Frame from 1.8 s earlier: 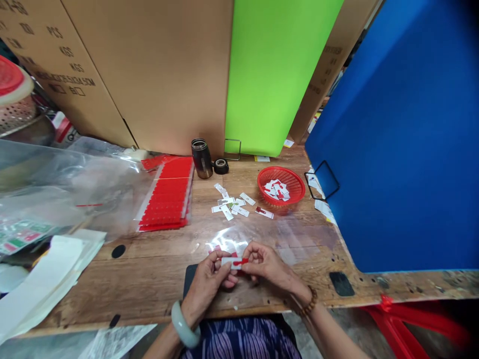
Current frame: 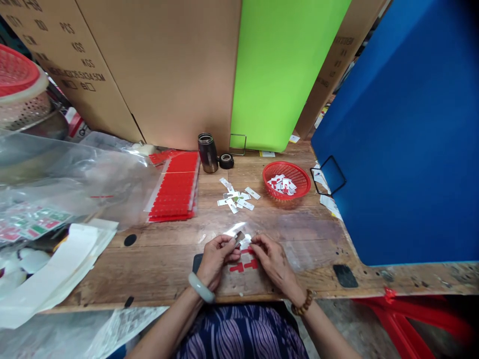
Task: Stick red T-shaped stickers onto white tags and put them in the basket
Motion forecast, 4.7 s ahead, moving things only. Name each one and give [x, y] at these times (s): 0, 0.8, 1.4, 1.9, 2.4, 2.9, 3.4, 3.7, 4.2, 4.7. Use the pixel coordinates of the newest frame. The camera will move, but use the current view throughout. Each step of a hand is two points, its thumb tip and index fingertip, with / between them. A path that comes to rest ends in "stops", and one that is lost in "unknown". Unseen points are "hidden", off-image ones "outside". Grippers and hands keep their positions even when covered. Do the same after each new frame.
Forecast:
white tag: [236, 239] [237, 237] [235, 237] [242, 250] [243, 253] [243, 253] [243, 253] [242, 252] [241, 250] [240, 254]
red T-shaped sticker: [248, 251] [248, 251] [249, 261] [251, 252] [249, 254] stops
left hand: [239, 241]/[235, 243] [242, 241]/[237, 235] [241, 239]/[236, 234] [247, 258]/[243, 245] [251, 262]/[246, 248] [252, 260]/[246, 249] [252, 261]/[247, 250] [252, 257]/[246, 249] [249, 253]/[243, 248] [249, 257]/[243, 250]
right hand: [253, 244]/[251, 246] [255, 248]/[250, 251] [256, 257]/[258, 263] [257, 249]/[259, 251] [256, 252]/[258, 255] [256, 252]/[257, 254] [256, 252]/[257, 255] [256, 253]/[257, 255] [255, 254]/[254, 258] [256, 253]/[253, 254]

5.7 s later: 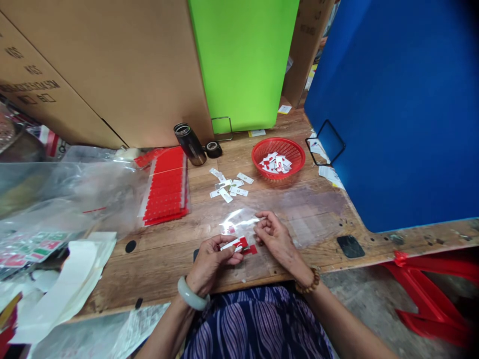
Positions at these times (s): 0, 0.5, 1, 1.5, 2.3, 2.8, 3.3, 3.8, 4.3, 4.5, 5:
white tag: [233, 243] [235, 249] [233, 251] [231, 249] [267, 161] hidden hidden hidden hidden hidden hidden
white tag: hidden hidden hidden hidden hidden hidden hidden hidden [227, 224] [228, 235] [229, 240]
red T-shaped sticker: [242, 242] [244, 247] [242, 249] [239, 250] [274, 168] hidden hidden hidden hidden hidden hidden
pile of white tags: [230, 185] [230, 185] [230, 185] [230, 185] [230, 185] [233, 186] [231, 196] [227, 197] stops
left hand: [241, 246]/[237, 239] [242, 254]/[240, 247] [241, 256]/[241, 251] [241, 254]/[239, 249] [222, 204]/[223, 203] [222, 179]/[223, 174] [219, 191]/[219, 186] [215, 217]/[214, 207] [226, 235]/[228, 228] [228, 239]/[231, 233] [227, 238]/[228, 244]
right hand: [255, 228]/[255, 218] [245, 256]/[241, 248] [249, 265]/[240, 244] [240, 243]/[243, 251] [276, 175]/[279, 174] [259, 197]/[256, 190] [248, 180]/[242, 175] [233, 186]/[234, 179] [229, 225]/[228, 207] [224, 241]/[233, 224] [252, 238]/[251, 232]

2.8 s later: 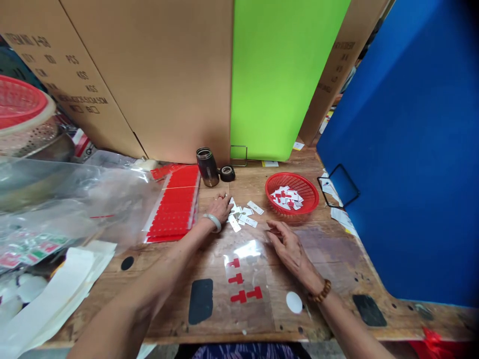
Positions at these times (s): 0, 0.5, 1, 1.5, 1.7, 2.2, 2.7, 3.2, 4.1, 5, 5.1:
white tag: hidden hidden hidden [235, 258] [234, 272] [234, 278] [236, 274] [235, 273] [235, 274] [237, 300] [237, 301]
red T-shaped sticker: [255, 293] [255, 293] [255, 293] [255, 293] [255, 293] [255, 293] [253, 294] [253, 293] [251, 294] [245, 296] [244, 297]
pile of white tags: [242, 213] [240, 225] stops
left hand: [232, 204]/[233, 199] [228, 217]/[228, 212] [222, 247]/[222, 235] [233, 272]/[234, 262] [235, 277]/[237, 269] [233, 275]/[233, 283] [239, 274]/[235, 276] [242, 277]/[237, 268] [241, 277]/[237, 269] [246, 315]/[243, 291] [247, 315]/[243, 293]
right hand: [270, 233]/[267, 223] [260, 212]/[253, 204] [243, 214]/[245, 207] [237, 260]/[239, 239] [231, 280]/[241, 260] [259, 280]/[258, 271] [264, 293]/[257, 296] [264, 296]/[254, 292] [260, 296]/[259, 304] [255, 299]/[258, 304] [254, 299]/[257, 305]

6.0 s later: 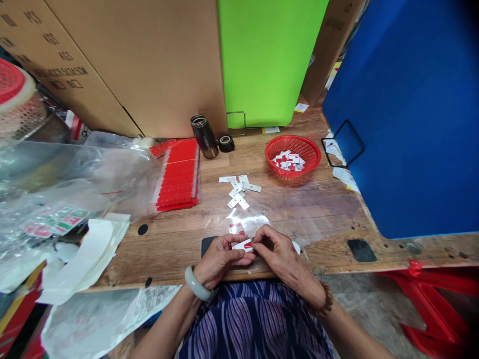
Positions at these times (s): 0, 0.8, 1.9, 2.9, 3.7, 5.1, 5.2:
white tag: [242, 244] [242, 243] [241, 243] [239, 241] [240, 242] [238, 240] [247, 232]
red T-shaped sticker: [248, 246] [247, 244] [248, 244] [247, 242] [247, 242] [245, 241] [252, 231]
left hand: [253, 253]/[248, 240] [252, 251]/[248, 239] [253, 246]/[248, 238] [249, 245]/[244, 238] [251, 245]/[246, 239] [247, 242]/[246, 237] [243, 230]/[243, 229]
right hand: [258, 243]/[257, 246] [256, 242]/[255, 245] [254, 242]/[254, 245] [256, 239]/[254, 242] [256, 239]/[253, 242] [246, 240]/[250, 241] [252, 229]/[257, 230]

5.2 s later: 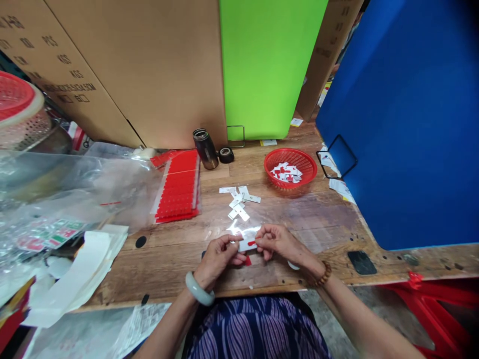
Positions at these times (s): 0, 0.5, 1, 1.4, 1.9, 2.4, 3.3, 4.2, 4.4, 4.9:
white tag: hidden [245, 213] [236, 210] [232, 239] [227, 223] [227, 223] [232, 238] [236, 247] stops
red T-shaped sticker: hidden [239, 237] [239, 237] [238, 238] [237, 238] [235, 239] [243, 242] [242, 249] stops
left hand: [244, 242]/[244, 241] [241, 239]/[241, 236] [239, 239]/[236, 235] [234, 237]/[232, 237] [232, 223]/[227, 222] [232, 224]/[228, 223] [235, 244]/[233, 233] [243, 253]/[240, 243] stops
right hand: [253, 241]/[258, 242] [253, 211]/[252, 207] [246, 212]/[245, 213] [240, 234]/[239, 233] [243, 236]/[240, 238] [243, 236]/[240, 241] [249, 240]/[253, 242] [251, 247]/[250, 248] stops

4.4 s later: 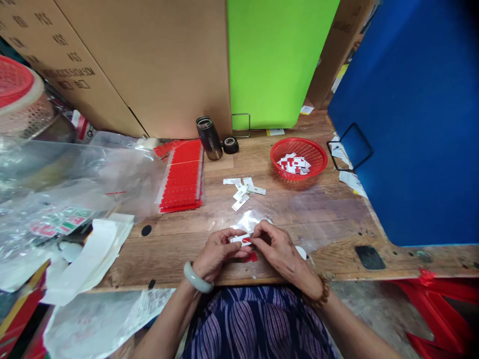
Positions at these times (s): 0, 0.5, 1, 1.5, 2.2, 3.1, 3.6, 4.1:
left hand: [248, 245]/[245, 234] [249, 246]/[244, 235] [248, 238]/[243, 234] [248, 242]/[243, 237] [247, 243]/[243, 236] [248, 243]/[243, 237] [249, 241]/[244, 234] [245, 235]/[241, 230]
right hand: [256, 238]/[255, 240] [255, 239]/[255, 241] [253, 241]/[252, 244] [257, 238]/[254, 241] [256, 238]/[254, 240] [248, 238]/[248, 237] [248, 236]/[251, 240] [273, 179]/[270, 180]

